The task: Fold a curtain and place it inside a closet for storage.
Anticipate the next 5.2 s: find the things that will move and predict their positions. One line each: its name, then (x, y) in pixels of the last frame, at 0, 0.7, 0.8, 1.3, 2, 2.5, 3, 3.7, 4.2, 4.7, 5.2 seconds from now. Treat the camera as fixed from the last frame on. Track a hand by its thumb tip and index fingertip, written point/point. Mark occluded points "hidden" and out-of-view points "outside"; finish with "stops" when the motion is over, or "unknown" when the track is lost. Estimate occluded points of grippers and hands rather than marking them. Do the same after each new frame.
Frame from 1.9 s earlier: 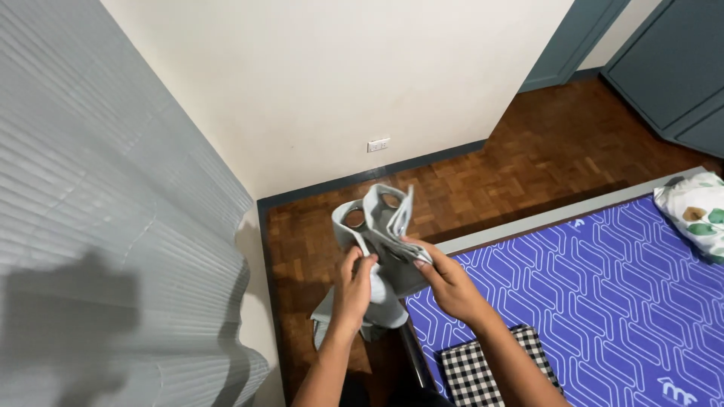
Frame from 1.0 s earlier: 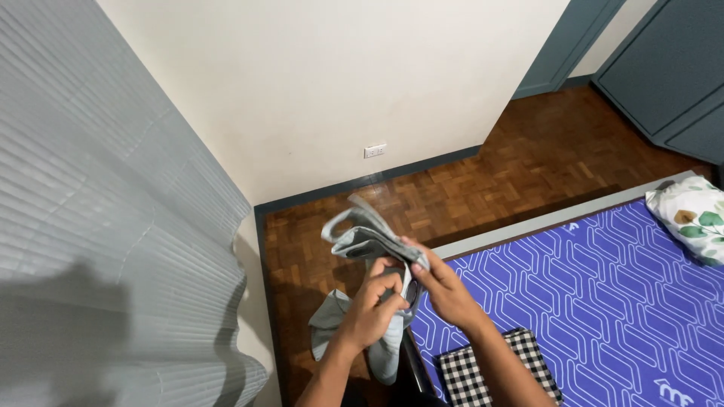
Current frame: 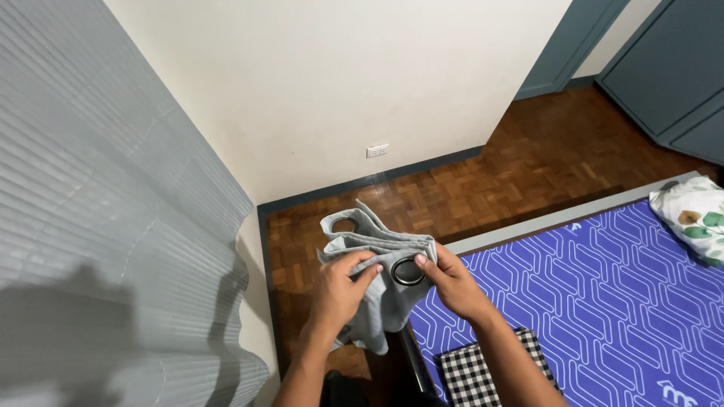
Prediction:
light gray grommet curtain: (381, 283) (378, 281) (378, 281) (392, 267) (378, 252) (380, 269) (393, 213) (322, 85) (375, 115) (401, 95) (349, 127)
left hand: (377, 270)/(378, 258) (333, 255)/(325, 244) (333, 253)/(320, 225) (341, 247)/(326, 238) (355, 217)/(336, 197) (329, 231)/(321, 216) (350, 184)/(347, 174) outside/(272, 11) (342, 104)/(345, 97) (383, 93)/(392, 91) (336, 107)/(343, 105)
right hand: (417, 259)/(403, 243) (428, 262)/(423, 247) (434, 263)/(423, 250) (475, 237)/(469, 219) (394, 268)/(387, 233) (443, 252)/(431, 231) (471, 136)/(469, 128) outside (443, 26)/(439, 38) (471, 22)/(459, 34) (385, 158)/(383, 156)

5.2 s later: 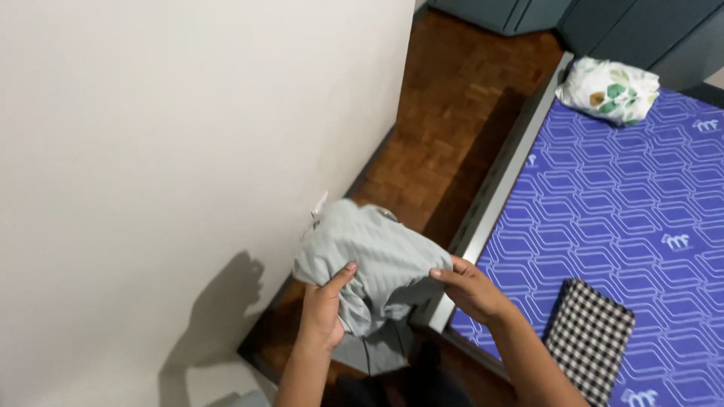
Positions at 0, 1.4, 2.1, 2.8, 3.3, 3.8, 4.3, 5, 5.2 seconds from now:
light gray grommet curtain: (371, 271) (452, 224) (522, 136) (496, 128) (497, 185) (540, 168) (563, 196) (558, 137) (566, 94)
left hand: (352, 270)/(346, 253) (437, 190)/(412, 160) (523, 59)/(509, 36) (434, 40)/(449, 56) (458, 183)/(464, 193) (481, 115)/(502, 152) (450, 217)/(456, 222) (523, 131)/(529, 156) (556, 81)/(566, 111)
right hand: (436, 274)/(426, 269) (537, 141)/(528, 153) (658, 73)/(646, 65) (592, 124)/(581, 123) (586, 159)/(571, 157) (631, 159)/(613, 158) (688, 113)/(672, 111) (697, 149)/(650, 132) (592, 78)/(623, 94)

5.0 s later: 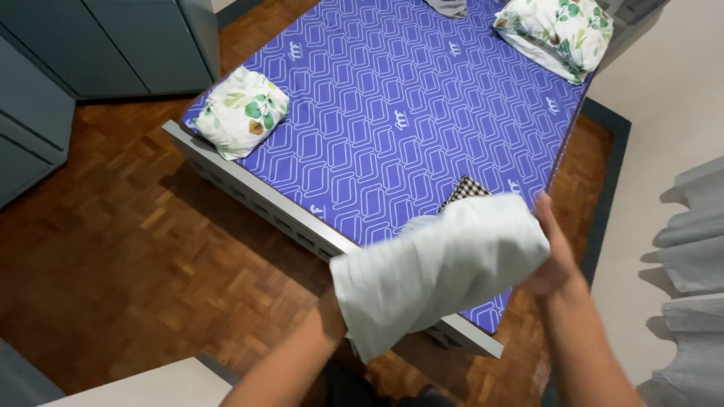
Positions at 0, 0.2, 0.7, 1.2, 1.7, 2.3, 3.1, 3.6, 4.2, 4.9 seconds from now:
light gray grommet curtain: (436, 271) (411, 267) (432, 209) (494, 50) (430, 123) (407, 158) (404, 176) (402, 183) (401, 190) (400, 196)
left hand: (385, 285)/(408, 279) (352, 250)/(388, 245) (392, 153)/(388, 156) outside (407, 113)/(397, 116) (411, 119)/(401, 131) (390, 161)/(372, 165) (377, 178)/(365, 183) (378, 195)/(371, 202) (376, 207)/(362, 211)
right hand: (551, 202)/(499, 216) (467, 276)/(458, 230) (529, 149)/(515, 147) outside (478, 117)/(477, 124) (452, 134)/(449, 141) (412, 181)/(417, 196) (419, 197)/(418, 200) (429, 207)/(429, 207) (421, 231)/(420, 235)

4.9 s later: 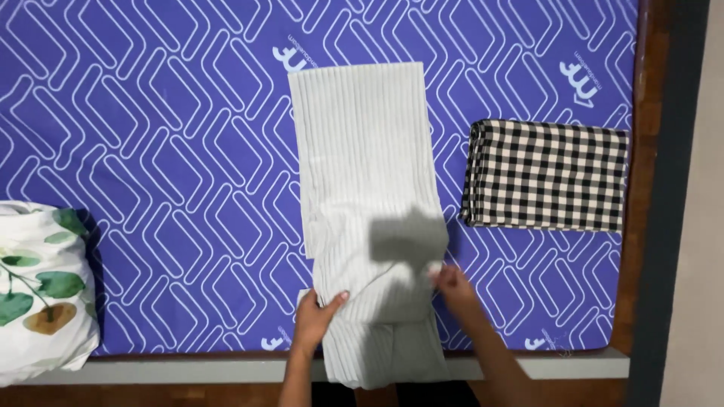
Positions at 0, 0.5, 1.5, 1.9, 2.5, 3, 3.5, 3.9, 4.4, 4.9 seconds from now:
light gray grommet curtain: (371, 226) (373, 224) (375, 226) (386, 249) (385, 285) (387, 290) (370, 194) (371, 191) (371, 179) (367, 184)
left hand: (347, 295)/(329, 293) (331, 309)/(335, 313) (354, 341)/(350, 338) outside outside (311, 267)/(320, 258) (322, 158)/(305, 168) (318, 121)/(311, 118) (307, 183)/(291, 198) (283, 230)/(249, 234)
right hand: (437, 276)/(438, 281) (448, 324)/(437, 316) (438, 388)/(440, 386) outside outside (530, 270)/(515, 253) (421, 175)/(440, 167) (427, 134)/(437, 133) (431, 207)/(452, 207) (439, 270)/(447, 276)

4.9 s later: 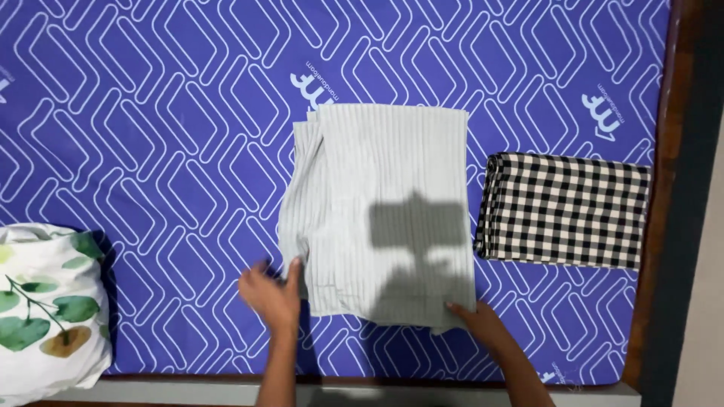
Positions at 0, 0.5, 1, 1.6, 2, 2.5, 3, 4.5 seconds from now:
light gray grommet curtain: (382, 215) (380, 221) (382, 225) (379, 249) (374, 246) (372, 237) (372, 242) (377, 277)
left hand: (299, 261)/(265, 263) (313, 305)/(308, 315) (345, 267)/(307, 261) (340, 322)/(335, 311) (321, 174)/(302, 160) (309, 187)/(286, 197) (355, 304)/(340, 294) (319, 215)/(314, 201)
right hand: (451, 304)/(458, 308) (450, 304)/(447, 316) (423, 290)/(442, 283) (440, 303)/(449, 297) (423, 167)/(436, 144) (412, 157)/(436, 165) (423, 288)/(437, 290) (395, 190)/(391, 179)

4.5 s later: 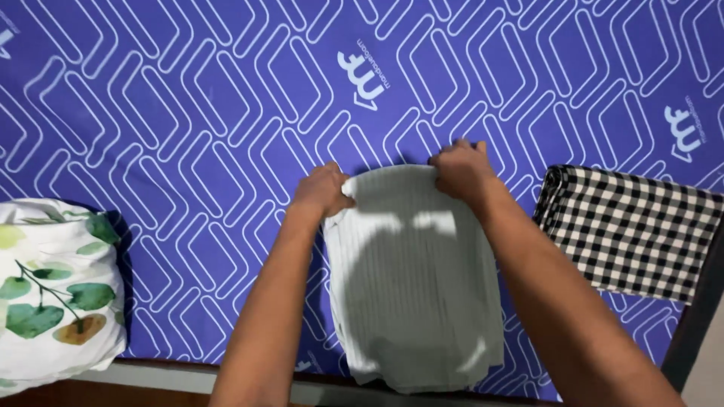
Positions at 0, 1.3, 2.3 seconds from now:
light gray grommet curtain: (413, 277) (413, 325) (435, 346)
left hand: (355, 204)/(349, 186) (323, 272)/(326, 270) (413, 340)/(388, 306)
right hand: (440, 181)/(437, 167) (405, 299)/(409, 254) (404, 328)/(395, 299)

